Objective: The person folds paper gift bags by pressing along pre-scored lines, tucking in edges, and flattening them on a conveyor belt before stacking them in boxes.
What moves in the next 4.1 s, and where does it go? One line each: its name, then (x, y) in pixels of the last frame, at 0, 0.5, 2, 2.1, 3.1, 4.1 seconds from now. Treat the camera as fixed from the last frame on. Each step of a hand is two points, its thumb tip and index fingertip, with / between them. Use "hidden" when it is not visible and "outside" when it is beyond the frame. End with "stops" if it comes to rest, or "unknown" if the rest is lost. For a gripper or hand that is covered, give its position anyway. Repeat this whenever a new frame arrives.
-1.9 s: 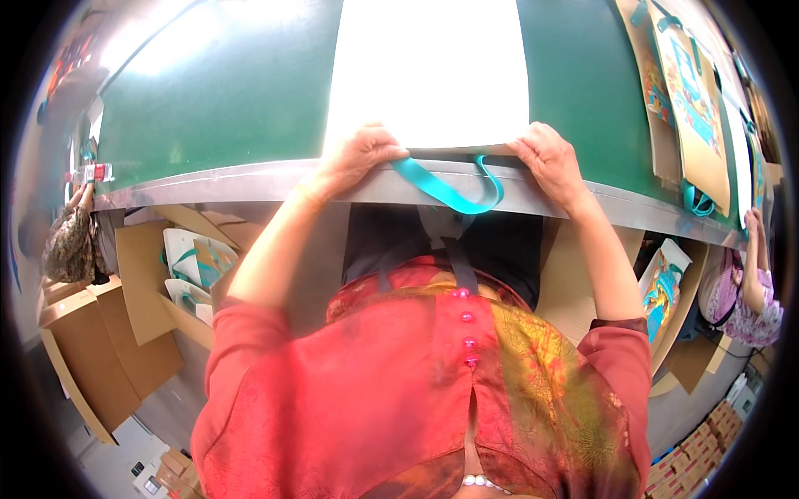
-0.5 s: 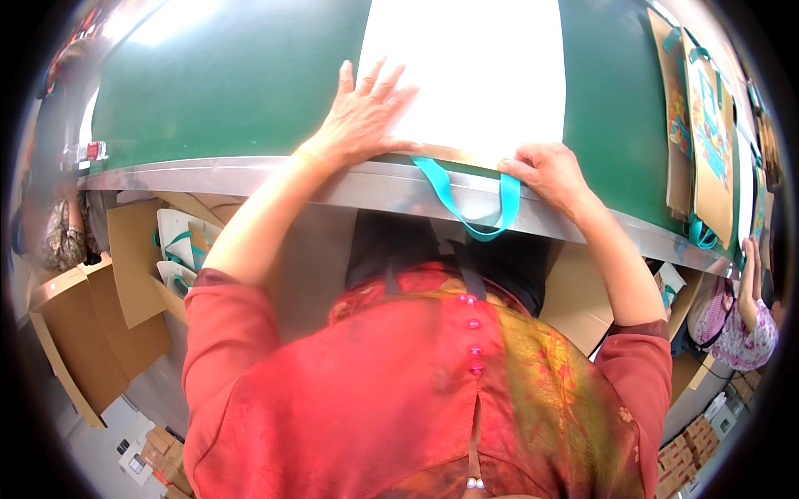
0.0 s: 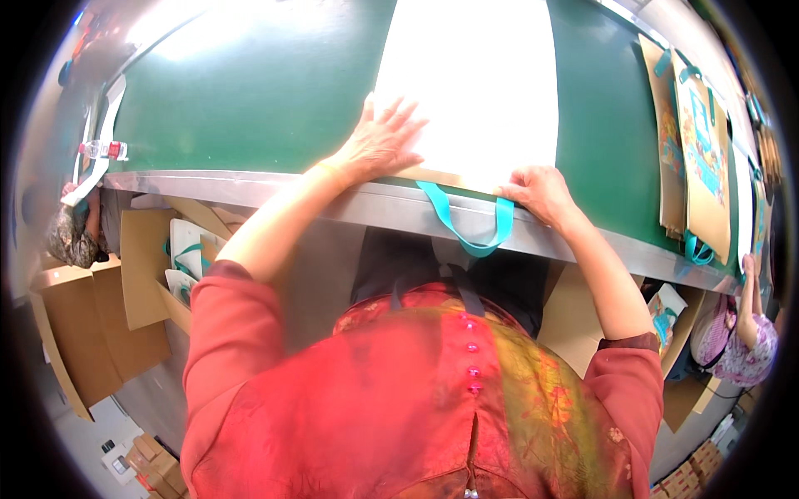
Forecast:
gold and teal paper gift bag: (469, 85) (470, 80) (470, 84) (467, 85) (486, 50) (477, 55)
left hand: (420, 157)/(422, 116) (412, 174)/(407, 160) (399, 106)/(391, 105) (400, 105)/(389, 105) (447, 144)/(461, 115) (442, 164)/(450, 130)
right hand: (499, 192)/(517, 191) (506, 186)/(517, 185) (536, 149)/(538, 146) (537, 146)/(542, 147) (456, 136)/(476, 101) (471, 129)/(490, 99)

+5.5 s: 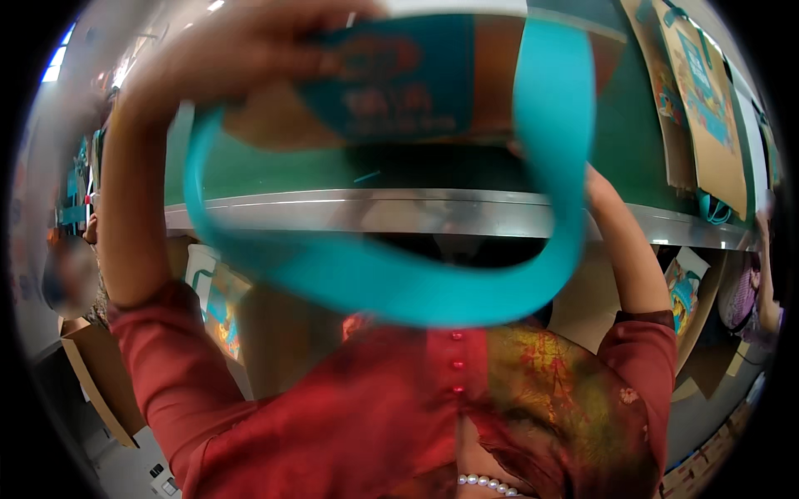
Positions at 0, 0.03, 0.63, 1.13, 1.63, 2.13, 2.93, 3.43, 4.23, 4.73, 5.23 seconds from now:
gold and teal paper gift bag: (406, 81) (401, 71) (432, 55) (440, 48) (441, 46) (439, 35) (464, 54) outside (452, 31) (445, 40) (448, 38)
left hand: (336, 70)/(366, 36) (350, 14)/outside (362, 87)/(348, 87) (426, 96)/(412, 61) (429, 98)/(413, 64) (406, 96)/(397, 64) (400, 109)/(449, 115) outside (416, 140)/(419, 116) (414, 125)/(428, 121) (427, 114)/(425, 113)
right hand: (514, 146)/(507, 134) (512, 137)/(505, 125) (509, 91)/(511, 107) (504, 102)/(522, 99) (452, 122)/(466, 80) (499, 7)/(530, 9) (456, 109)/(458, 93) (477, 248)/(475, 244) (545, 127)/(533, 118) (528, 132)/(520, 127) (518, 121)/(522, 121)

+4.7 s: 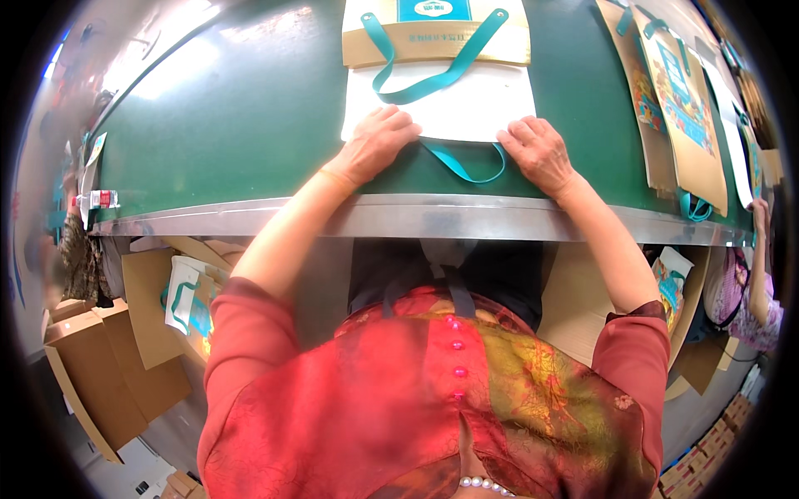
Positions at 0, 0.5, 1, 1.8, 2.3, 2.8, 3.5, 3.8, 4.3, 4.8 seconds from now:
gold and teal paper gift bag: (437, 52) (438, 51) (437, 47) (442, 56) (442, 32) (440, 31) (436, 79) (438, 67) stops
left hand: (405, 135)/(418, 131) (417, 124)/(414, 124) (429, 124)/(406, 117) (381, 110)/(364, 80) (403, 139)/(403, 130) (396, 135)/(403, 128) (374, 186)/(385, 175) (380, 150)/(382, 145) (388, 130)/(378, 128) (404, 117)/(397, 113)
right hand: (514, 140)/(507, 136) (503, 131)/(507, 131) (476, 132)/(488, 112) (434, 124)/(428, 102) (436, 107)/(439, 90) (484, 122)/(490, 93) (503, 184)/(501, 184) (497, 154)/(506, 154) (486, 130)/(499, 136) (484, 125)/(497, 121)

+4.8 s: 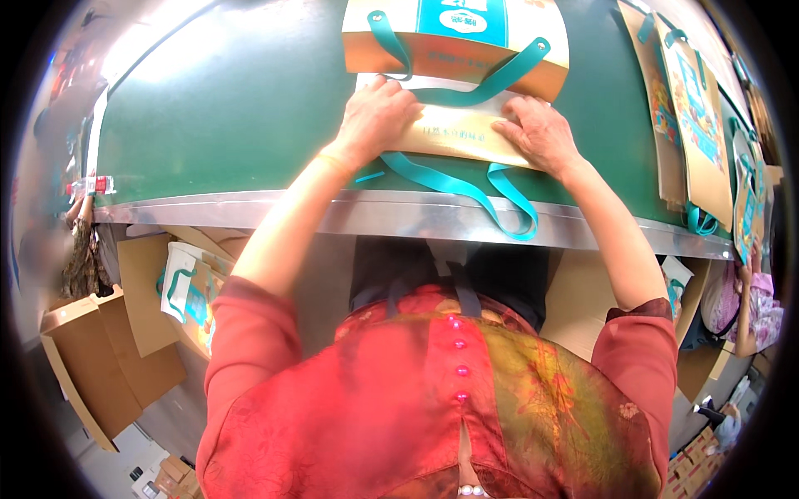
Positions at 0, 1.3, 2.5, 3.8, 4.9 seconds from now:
gold and teal paper gift bag: (456, 65) (457, 52) (448, 44) (472, 44) (464, 12)
left hand: (417, 109)/(410, 106) (424, 126)/(416, 84) (369, 67)/(343, 51) (386, 101)/(374, 88) (386, 75)/(350, 31)
right hand: (500, 122)/(513, 120) (450, 144)/(448, 104) (489, 138)/(495, 104) (545, 136)/(550, 122) (566, 88)/(558, 73)

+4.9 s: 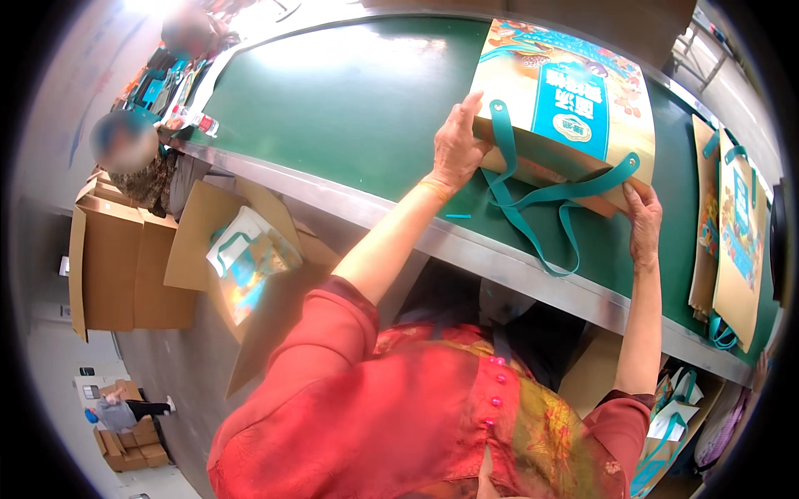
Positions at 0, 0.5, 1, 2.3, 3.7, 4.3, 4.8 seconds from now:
gold and teal paper gift bag: (566, 106) (553, 97) (562, 118) (655, 131) (644, 436) (649, 435) (644, 446)
left hand: (496, 140)/(480, 95) (468, 140)/(472, 127) (482, 160)/(473, 153) (500, 127)/(511, 117) (641, 266)/(648, 250) (599, 259)/(609, 245) (639, 309)/(641, 288)
right hand: (629, 188)/(627, 175) (636, 180)/(625, 180) (611, 191)/(616, 179) (654, 252)/(666, 219) (597, 482)/(593, 480) (630, 488)/(633, 488) (664, 470)/(680, 470)

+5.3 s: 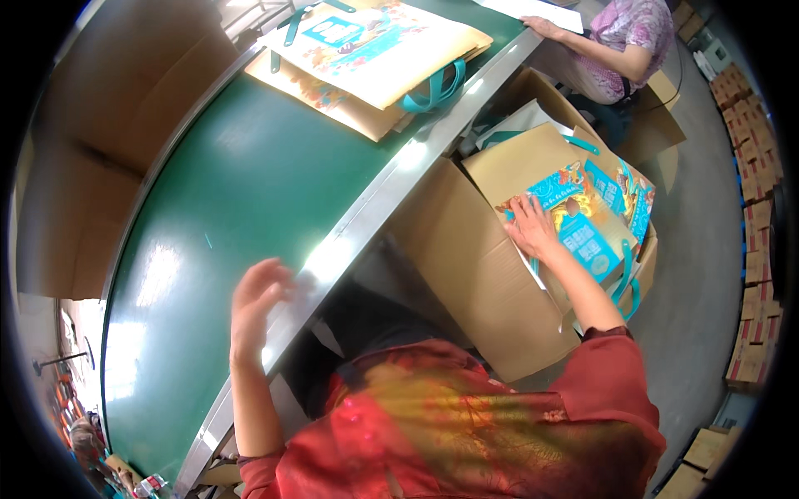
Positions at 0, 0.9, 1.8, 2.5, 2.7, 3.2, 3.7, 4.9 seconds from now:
gold and teal paper gift bag: (562, 218) (548, 192) stops
gold and teal paper gift bag: (375, 47) (375, 47) (289, 41) (224, 238) (218, 244) (189, 239) (192, 205) (226, 262)
left hand: (279, 282)/(279, 259) (274, 262)/(271, 253) (263, 255)/(265, 244) (193, 298)/(185, 297) (194, 301)/(189, 296) (154, 313)/(135, 307) (154, 254)/(146, 257) (200, 330)/(196, 314)
right hand: (504, 230)/(511, 200) (435, 126)/(442, 96) outside (278, 189)/(288, 187) (255, 183)/(263, 179) (187, 161)/(190, 147) (186, 150)/(194, 143) (285, 250)/(276, 251)

